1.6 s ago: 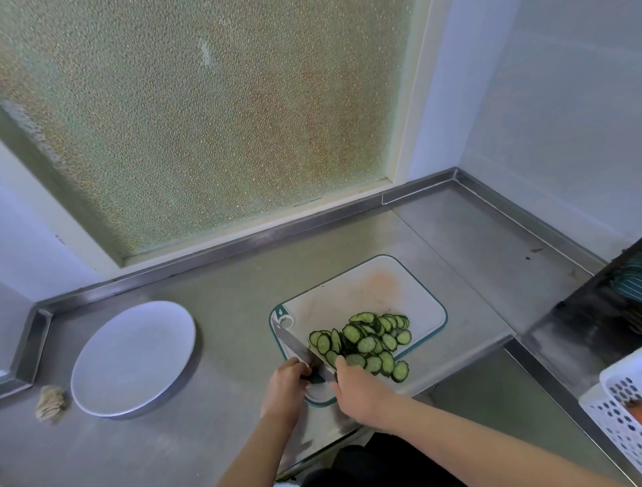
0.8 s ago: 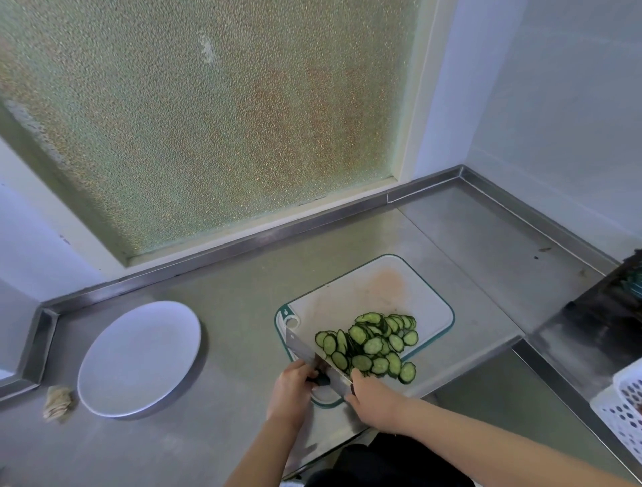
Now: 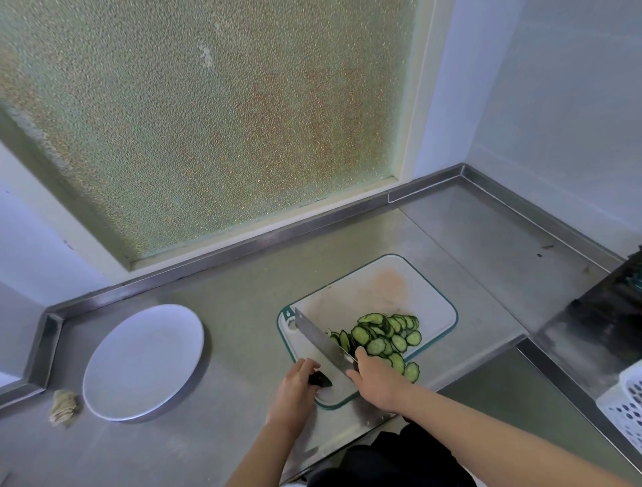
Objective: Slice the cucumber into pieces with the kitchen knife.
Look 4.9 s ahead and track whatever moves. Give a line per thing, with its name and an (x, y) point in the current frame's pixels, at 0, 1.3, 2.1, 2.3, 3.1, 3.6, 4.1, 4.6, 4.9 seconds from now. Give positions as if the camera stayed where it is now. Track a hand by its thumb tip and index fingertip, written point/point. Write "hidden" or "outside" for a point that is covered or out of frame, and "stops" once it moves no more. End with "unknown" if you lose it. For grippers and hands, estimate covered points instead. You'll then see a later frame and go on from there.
kitchen knife with black handle: (335, 354) (325, 366) (317, 357) (317, 358) (323, 362) (315, 361) (335, 352) (338, 363) (338, 370)
left hand: (312, 386)/(318, 367) (309, 391)/(316, 386) (308, 391)/(316, 383) (308, 391)/(317, 384) (310, 394)/(315, 386) (306, 395)/(315, 384) (318, 386)/(324, 375) (315, 388)/(319, 380) (312, 388)/(316, 386)
right hand: (347, 367)/(356, 365) (347, 380)/(348, 362) (337, 375)/(343, 363) (336, 376)/(344, 360) (344, 382)/(351, 368) (336, 374)/(342, 359) (349, 369)/(361, 369) (355, 379)/(366, 379) (357, 387)/(366, 384)

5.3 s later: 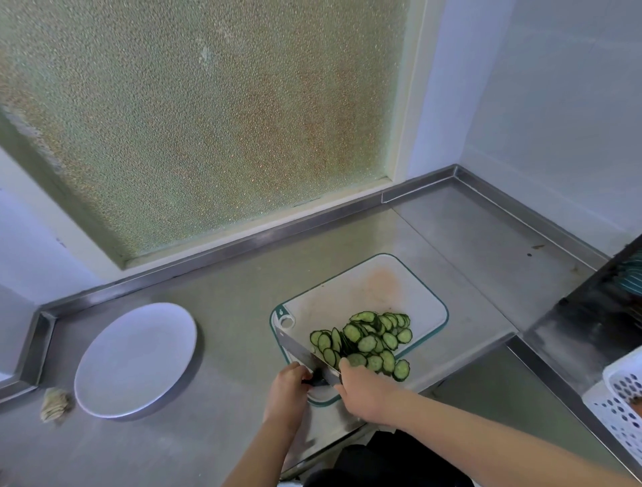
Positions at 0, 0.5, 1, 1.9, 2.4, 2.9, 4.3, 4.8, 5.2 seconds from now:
kitchen knife with black handle: (316, 365) (325, 370) (323, 363) (319, 356) (321, 358) (320, 363) (317, 364) (308, 358) (308, 355)
right hand: (339, 382)/(342, 366) (347, 392)/(354, 381) (343, 379)/(353, 381) (336, 373)/(348, 372) (338, 376)/(351, 376) (338, 380)/(348, 378) (334, 386)/(341, 384) (327, 375)/(334, 367) (324, 371)/(334, 369)

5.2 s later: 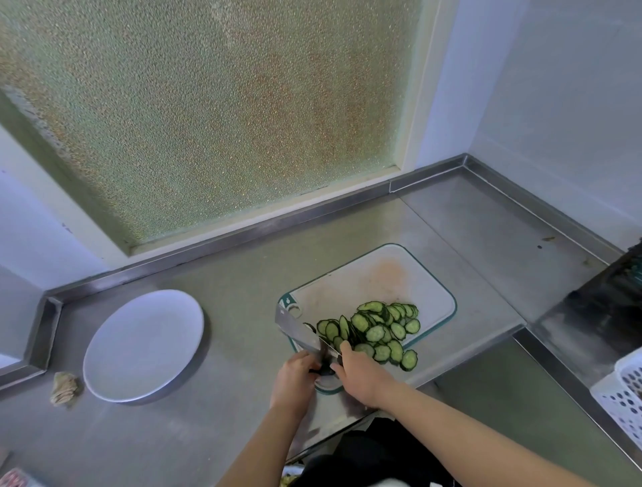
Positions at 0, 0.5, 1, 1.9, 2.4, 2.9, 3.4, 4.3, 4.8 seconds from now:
dark green cucumber end with stem: (320, 370) (320, 368) (322, 369) (321, 370) (319, 370) (319, 369) (318, 369) (318, 369) (293, 375)
left hand: (312, 378)/(318, 374) (313, 374)/(316, 371) (312, 376)/(316, 374) (314, 378)/(317, 379) (308, 379)/(313, 376) (310, 375)/(314, 375) (309, 377)/(315, 374) (309, 378)/(318, 371) (285, 385)/(290, 380)
right hand: (333, 360)/(342, 358) (338, 356)/(350, 354) (343, 368)/(353, 365) (334, 369)/(342, 357) (334, 354)/(343, 348) (340, 359)/(352, 360) (341, 365)/(352, 364) (332, 368)/(341, 357) (331, 364)/(341, 357)

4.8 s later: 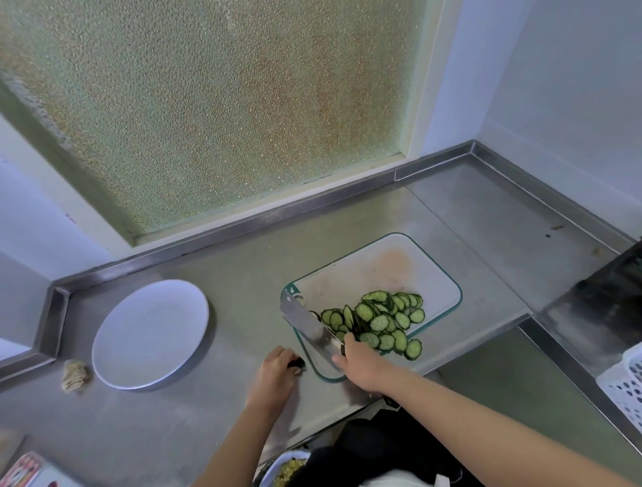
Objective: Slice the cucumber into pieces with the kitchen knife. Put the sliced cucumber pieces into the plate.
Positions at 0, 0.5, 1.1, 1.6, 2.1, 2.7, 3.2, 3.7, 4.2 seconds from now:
kitchen knife with black handle: (320, 334) (346, 330) (347, 316) (351, 322) (382, 303) (396, 304) (400, 290) (420, 285) (424, 291)
dark green cucumber end with stem: (297, 363) (287, 367) (275, 371) stops
left hand: (289, 373)/(295, 369) (284, 351)/(289, 346) (359, 331)/(370, 310) (347, 330)/(357, 331) (300, 324)/(322, 306) (339, 313)/(352, 300) (333, 306)/(344, 299) (332, 326)/(330, 314) (354, 346)/(345, 301)
right hand: (335, 353)/(345, 346) (349, 334)/(358, 337) (357, 334)/(374, 317) (363, 337)/(378, 318) (391, 316)/(407, 304) (403, 316)/(415, 306) (409, 307)/(423, 300) (435, 315)/(433, 303) (363, 339)/(368, 283)

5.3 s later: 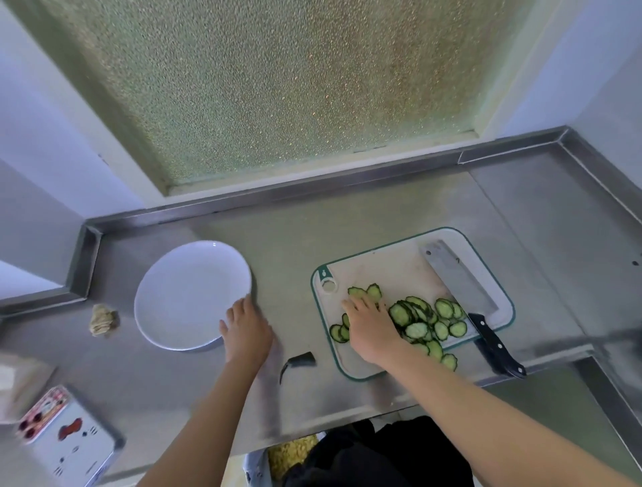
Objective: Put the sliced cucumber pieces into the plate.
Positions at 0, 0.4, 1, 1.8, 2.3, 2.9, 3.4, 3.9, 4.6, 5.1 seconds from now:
round white plate: (193, 295) (251, 304) stops
small handful of cucumber slices: hidden hidden (375, 316) (352, 286) (266, 300) (256, 318) stops
stacked handful of cucumber slices: hidden hidden (403, 312) (383, 283) (300, 294) (279, 304) (281, 301) (283, 298) (283, 298) hidden
small handful of cucumber slices: hidden hidden hidden hidden hidden hidden hidden (361, 330) (364, 326) (315, 302)
handful of cucumber slices: hidden hidden hidden hidden hidden hidden hidden (401, 320) (391, 314) (374, 289)
left hand: (257, 317)/(247, 298) (314, 317)/(310, 294) (377, 327)/(385, 300) (343, 283)/(350, 280) (259, 300)/(260, 299) (236, 320)/(246, 301) (286, 296)/(296, 266) (362, 336)/(354, 302) (359, 335)/(359, 317) (310, 304)/(311, 293)
right hand: (355, 320)/(344, 294) (353, 313)/(355, 283) (396, 327)/(398, 297) (374, 292)/(372, 274) (295, 301)/(293, 284) (293, 301)/(280, 272) (358, 264)/(358, 239) (394, 342)/(402, 289) (385, 333)/(385, 300) (366, 292)/(368, 281)

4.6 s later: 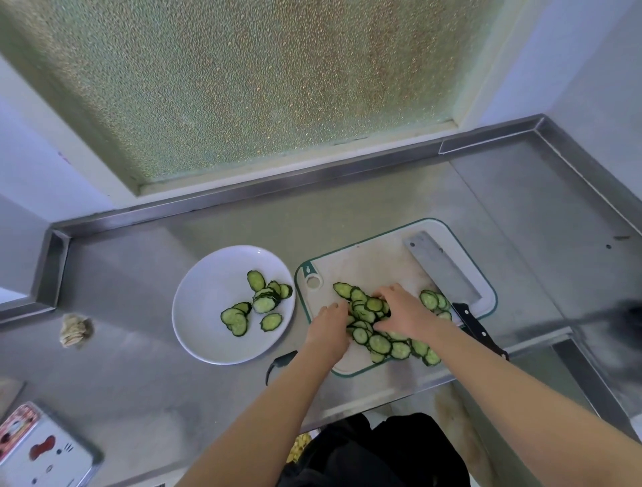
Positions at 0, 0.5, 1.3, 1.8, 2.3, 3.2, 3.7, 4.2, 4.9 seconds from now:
small handful of cucumber slices: (350, 321) (299, 300) (237, 315) (238, 313) (239, 312) (239, 312) (239, 312) (239, 312) hidden
handful of cucumber slices: (377, 307) (359, 283) (266, 281) (260, 283) (260, 283) (260, 283) (260, 283) (260, 283) hidden
small handful of cucumber slices: hidden hidden hidden hidden (338, 334) (352, 329) (353, 323) (313, 291) (224, 305)
handful of cucumber slices: hidden hidden hidden hidden (355, 317) (369, 317) (373, 315) (349, 289) (251, 299)
left hand: (345, 331)/(345, 312) (294, 302)/(295, 290) (232, 317)/(224, 301) (263, 310)/(273, 288) (345, 344)/(337, 300) (353, 353)/(349, 299) (349, 333)/(352, 310) (311, 300)/(313, 284) (228, 301)/(223, 288)
right hand: (372, 327)/(371, 294) (351, 287)/(353, 276) (259, 284)/(258, 262) (343, 271)/(335, 254) (352, 334)/(341, 300) (363, 352)/(368, 292) (372, 325)/(359, 295) (344, 301)/(336, 277) (258, 328)/(245, 281)

